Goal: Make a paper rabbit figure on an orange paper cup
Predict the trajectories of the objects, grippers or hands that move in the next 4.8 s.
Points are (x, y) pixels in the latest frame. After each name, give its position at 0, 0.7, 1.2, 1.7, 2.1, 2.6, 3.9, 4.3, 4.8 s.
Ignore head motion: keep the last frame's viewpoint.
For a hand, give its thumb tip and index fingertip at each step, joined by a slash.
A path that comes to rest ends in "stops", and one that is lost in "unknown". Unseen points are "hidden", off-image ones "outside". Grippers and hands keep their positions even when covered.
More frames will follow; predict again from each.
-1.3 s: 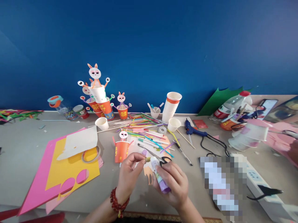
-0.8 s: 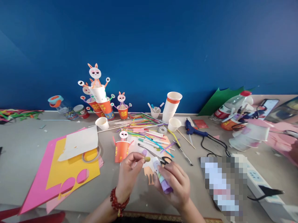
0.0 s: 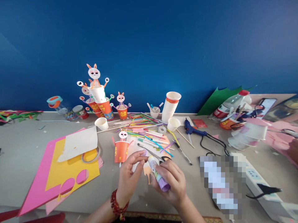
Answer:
purple glue stick: (158, 174) (160, 175) (161, 177) (162, 176) (160, 176) (159, 177) (155, 164) (154, 165) (151, 166)
white paper circle with red heart: (148, 159) (145, 161) (145, 162) (147, 162) (146, 162) (147, 163) (139, 166) (143, 173) (141, 177)
left hand: (143, 161)/(144, 153) (141, 161)/(143, 153) (142, 161)/(143, 152) (143, 161)/(143, 152) (144, 162)/(143, 152) (144, 163)/(145, 161) (138, 163)/(140, 156) (146, 172)/(151, 166) (144, 175)/(147, 171)
right hand: (156, 172)/(153, 168) (157, 172)/(155, 168) (158, 173)/(155, 168) (157, 173)/(156, 169) (157, 175)/(155, 171) (154, 175)/(153, 171) (158, 168)/(160, 152) (152, 170)/(151, 172) (147, 172)/(150, 179)

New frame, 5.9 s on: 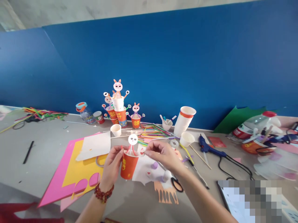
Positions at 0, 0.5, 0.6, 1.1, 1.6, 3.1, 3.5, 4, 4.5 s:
white paper circle with red heart: (142, 151) (138, 152) (140, 151) (139, 152) (139, 152) (133, 151) (137, 151) stops
orange cup with paper rabbit: (129, 165) (140, 179) (141, 180) (143, 182) (144, 182) (142, 176) (145, 176) (146, 174) (146, 173)
left hand: (124, 150)/(125, 149) (137, 157)/(137, 154) (138, 157)/(138, 154) (140, 157)/(140, 154) (140, 157)/(141, 154) (134, 152)/(135, 156) (137, 151)/(138, 155) stops
right hand: (146, 152)/(148, 154) (142, 152)/(143, 153) (143, 150)/(145, 151) (140, 152)/(144, 153) (143, 152)/(144, 154) (151, 177)/(169, 152) (145, 180)/(158, 152) (142, 179)/(159, 154) (142, 178)/(159, 154)

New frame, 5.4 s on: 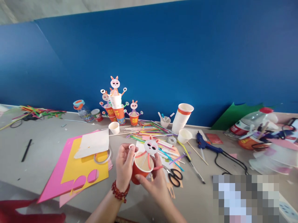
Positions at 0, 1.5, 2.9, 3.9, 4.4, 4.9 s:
white paper circle with red heart: (132, 147) (133, 147) (131, 144) (118, 143) stops
orange cup with paper rabbit: (142, 168) (142, 169) (142, 166) (122, 160) stops
left hand: (133, 147)/(133, 148) (133, 146)/(133, 149) (139, 171)/(137, 151) (118, 159)/(114, 150) (137, 169)/(141, 164) (144, 165)/(150, 161)
right hand: (138, 174)/(155, 151) (138, 175)/(156, 151) (142, 172)/(157, 145) (173, 166)/(171, 164) (159, 176)/(155, 167) (161, 177)/(157, 172)

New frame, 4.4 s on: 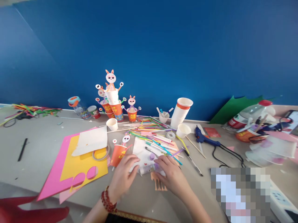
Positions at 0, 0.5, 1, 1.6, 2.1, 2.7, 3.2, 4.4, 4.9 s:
purple glue stick: (149, 168) (153, 169) (164, 166) (162, 169) (165, 173) (191, 162) stops
purple glue stick cap: (152, 157) (152, 157) (152, 150) (154, 158) (161, 163) (195, 158) stops
black-handled scissors: (153, 153) (153, 153) (153, 153) (153, 153) (153, 153) (153, 153) (168, 165) (165, 170) (164, 165)
left hand: (136, 165)/(139, 160) (143, 160)/(149, 156) (150, 149)/(152, 147) (151, 156)/(154, 151) (158, 165)/(163, 157) (145, 165)/(149, 162) (144, 165)/(148, 162) (144, 165)/(146, 163) (153, 166)/(150, 162)
right hand: (158, 170)/(153, 162) (159, 172)/(156, 167) (167, 171)/(163, 167) (165, 175)/(161, 168) (164, 179)/(161, 171) (186, 162)/(190, 162) (177, 172)/(176, 169) (164, 177)/(162, 177) (157, 169)/(161, 168)

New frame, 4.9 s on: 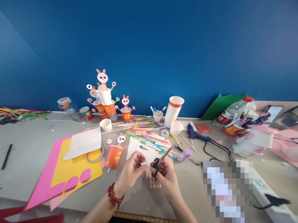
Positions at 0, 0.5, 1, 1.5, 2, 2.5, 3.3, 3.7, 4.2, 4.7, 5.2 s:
black-handled scissors: (158, 163) (157, 167) (150, 172) (149, 173) (151, 173) (151, 173) (152, 176) (153, 179) (154, 182) (155, 185) (156, 185)
white paper scrap with red heart: (144, 164) (144, 162) (144, 158) (144, 159) (145, 158) (145, 159) (145, 161) stops
left hand: (148, 165)/(145, 160) (146, 159)/(145, 163) (144, 156)/(144, 159) (144, 156)/(144, 159) (145, 156)/(145, 160) (145, 157)/(145, 161) (145, 159)/(145, 163) stops
right hand: (152, 167)/(155, 166) (152, 167)/(156, 172) (148, 180)/(150, 183) (147, 180)/(150, 183) (149, 179)/(152, 184) (150, 180)/(153, 186) (153, 183)/(156, 189) (153, 184)/(156, 190) (154, 187)/(157, 191) (155, 189)/(156, 193) (155, 186)/(158, 192)

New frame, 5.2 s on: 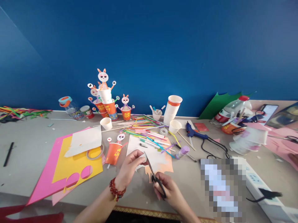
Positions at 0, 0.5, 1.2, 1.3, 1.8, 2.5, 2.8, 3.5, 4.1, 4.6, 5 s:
right hand: (154, 180)/(157, 186) (154, 177)/(156, 183) (154, 177)/(157, 183) (154, 177)/(156, 183) (154, 178)/(157, 183) (156, 180)/(158, 184) (157, 183)/(160, 186) (157, 185)/(158, 186) (158, 185)/(161, 187) stops

